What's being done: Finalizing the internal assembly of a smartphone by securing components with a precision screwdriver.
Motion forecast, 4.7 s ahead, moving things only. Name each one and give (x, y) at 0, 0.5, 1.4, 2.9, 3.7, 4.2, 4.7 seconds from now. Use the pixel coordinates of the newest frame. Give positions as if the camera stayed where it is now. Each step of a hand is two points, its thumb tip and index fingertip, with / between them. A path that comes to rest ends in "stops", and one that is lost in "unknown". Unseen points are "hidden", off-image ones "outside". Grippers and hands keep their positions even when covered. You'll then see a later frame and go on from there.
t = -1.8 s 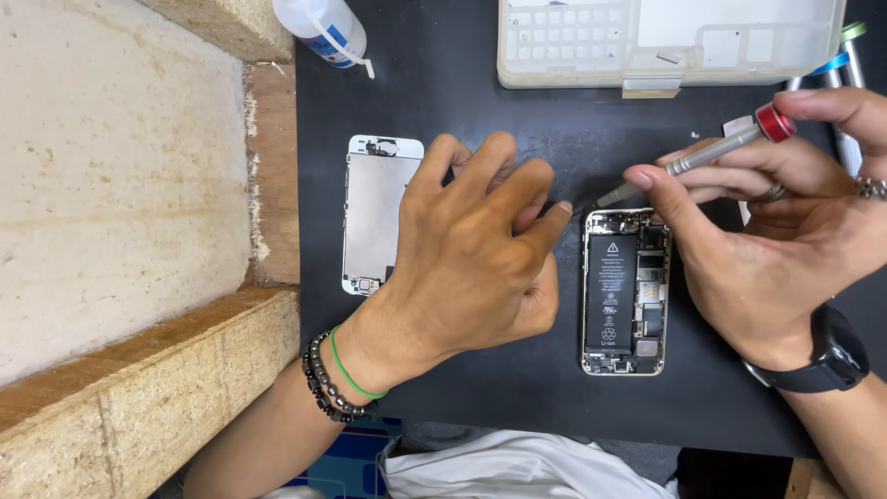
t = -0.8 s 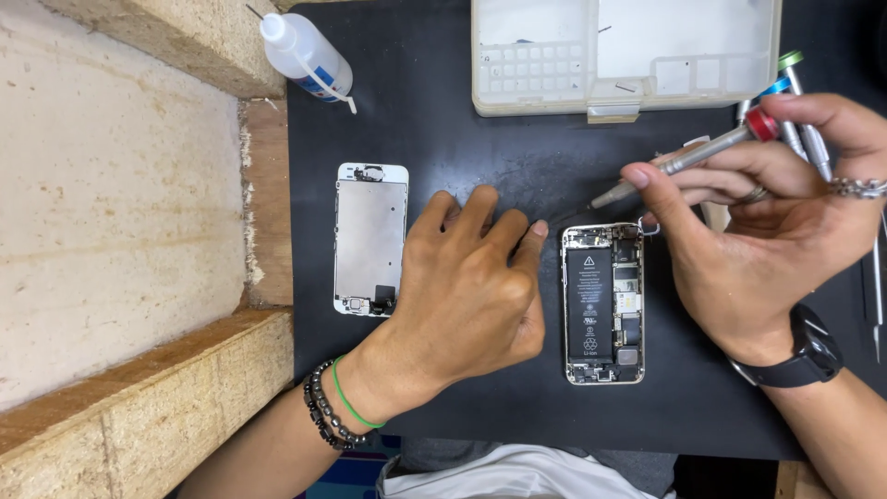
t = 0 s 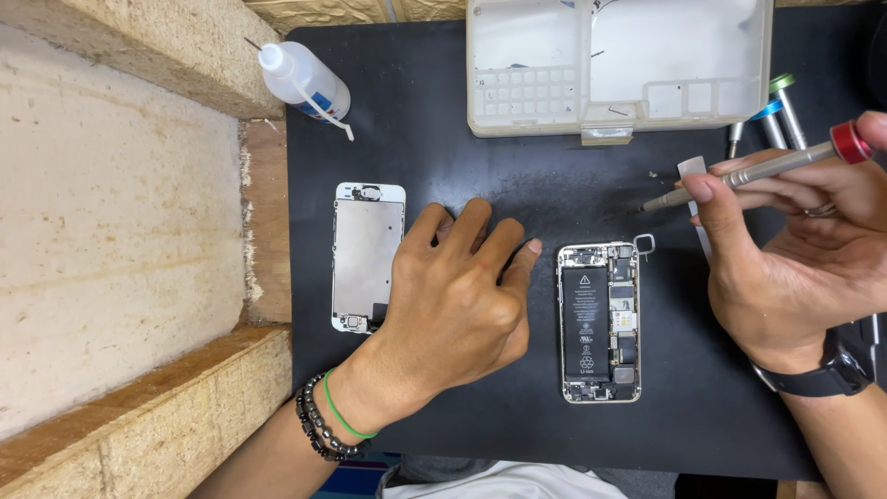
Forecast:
red-capped precision screwdriver: (748, 175) (767, 178) (762, 184) (782, 177) (754, 191) (750, 195) (756, 187)
left hand: (523, 249)/(502, 275) (525, 249)/(510, 269) (522, 258)/(515, 271) (478, 259)/(538, 235) (490, 274)/(518, 254) (499, 270)/(507, 274) (495, 270)/(504, 273)
right hand: (697, 153)/(816, 119) (720, 152)/(869, 124) (712, 163)/(795, 164) (731, 155)/(757, 184) (702, 166)/(731, 205) (705, 169)/(791, 153) (715, 159)/(773, 170)

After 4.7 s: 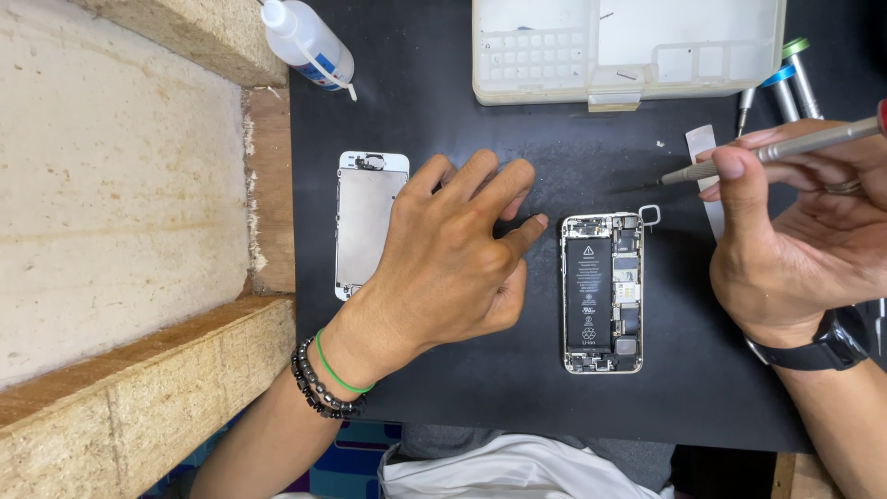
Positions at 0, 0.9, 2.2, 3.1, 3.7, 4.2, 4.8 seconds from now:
red-capped precision screwdriver: (771, 152) (701, 177) (649, 158) (754, 147) (835, 239) (797, 258) (789, 266)
left hand: (502, 238)/(512, 242) (499, 241)/(497, 246) (508, 230)/(494, 249) (503, 240)/(496, 251) (523, 226)/(513, 236) stops
right hand: (729, 125)/(788, 135) (642, 158)/(693, 179) (611, 153)/(738, 107) (696, 144)/(739, 154) (782, 218)/(816, 247) (733, 244)/(804, 265) (727, 243)/(758, 291)

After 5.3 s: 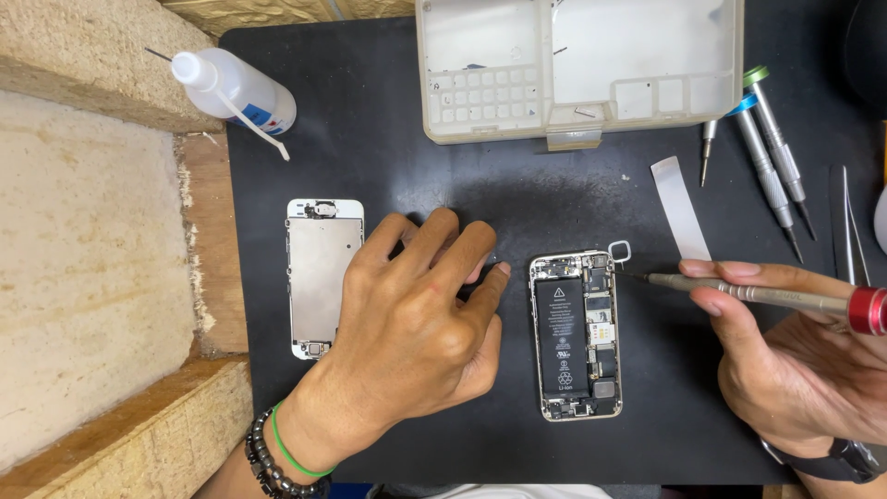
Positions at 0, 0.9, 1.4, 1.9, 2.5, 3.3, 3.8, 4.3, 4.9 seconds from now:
red-capped precision screwdriver: (762, 295) (758, 297) (768, 292) (763, 296) (757, 354) (764, 318) (756, 331) (746, 335) (767, 353)
left hand: (486, 278)/(471, 293) (487, 276)/(473, 291) (487, 278)/(471, 294) (483, 278)/(472, 295) (479, 275)/(477, 283) (478, 279)/(475, 290) (473, 281)/(464, 301) (475, 277)/(466, 298) (588, 373)/(582, 347)
right hand: (695, 275)/(745, 325) (696, 276)/(728, 321) (705, 282)/(815, 275) (710, 281)/(768, 307) (700, 344)/(706, 347) (698, 302)/(709, 313) (693, 310)/(714, 328) (684, 316)/(709, 327) (735, 328)/(744, 358)

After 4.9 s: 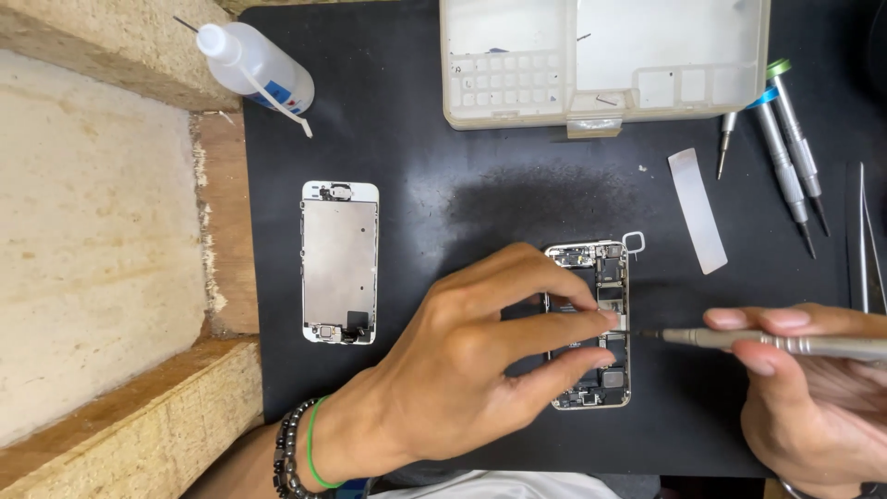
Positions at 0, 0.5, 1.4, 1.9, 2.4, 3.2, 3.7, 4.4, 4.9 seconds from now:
red-capped precision screwdriver: (783, 344) (786, 379) (782, 372) (784, 374) (784, 374) (778, 368) (808, 295) (781, 315) (776, 310)
left hand: (613, 353)/(609, 326) (604, 362)/(610, 351) (602, 356)/(611, 357) (601, 352)/(612, 357) (601, 355)/(611, 358) (602, 363)/(612, 356) (542, 239)/(546, 247) (506, 252)/(536, 241) (505, 253)/(531, 251)
right hand: (752, 319)/(759, 349) (734, 359)/(721, 369) (732, 354)/(722, 362) (731, 359)/(722, 362) (732, 355)/(723, 365) (729, 344)/(721, 369) (761, 267)/(787, 320) (736, 291)/(738, 316) (737, 279)/(741, 317)

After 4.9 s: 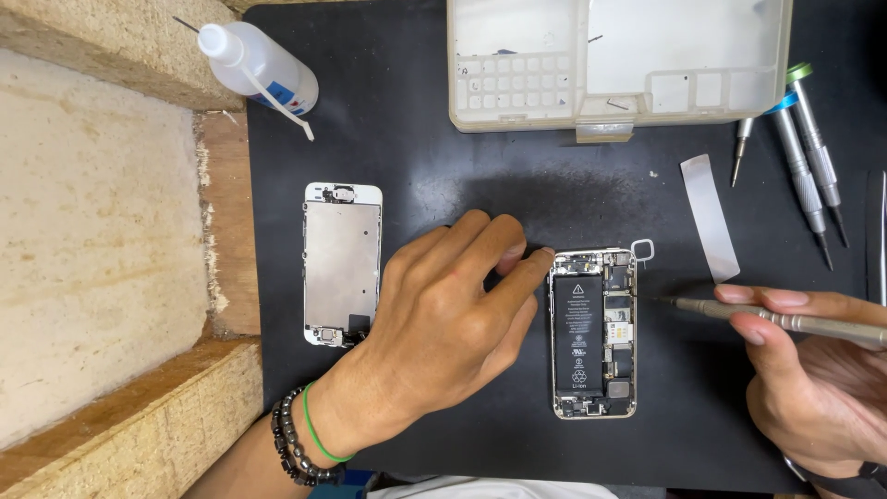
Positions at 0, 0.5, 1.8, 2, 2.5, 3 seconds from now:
red-capped precision screwdriver: (787, 322) (790, 318) (842, 260) (818, 241) (772, 231) (762, 249)
open smartphone body with battery: (593, 334) (593, 334) (625, 347) stops
left hand: (508, 261)/(535, 259) (544, 286)/(548, 255) (601, 479)/(553, 254) (607, 475)/(551, 254) (609, 465)/(552, 249) (605, 471)/(550, 253)
right hand: (747, 289)/(751, 328) (751, 283)/(761, 324) (811, 248)/(803, 263) (780, 228)/(809, 237) (733, 231)/(762, 228) (714, 240)/(736, 256)

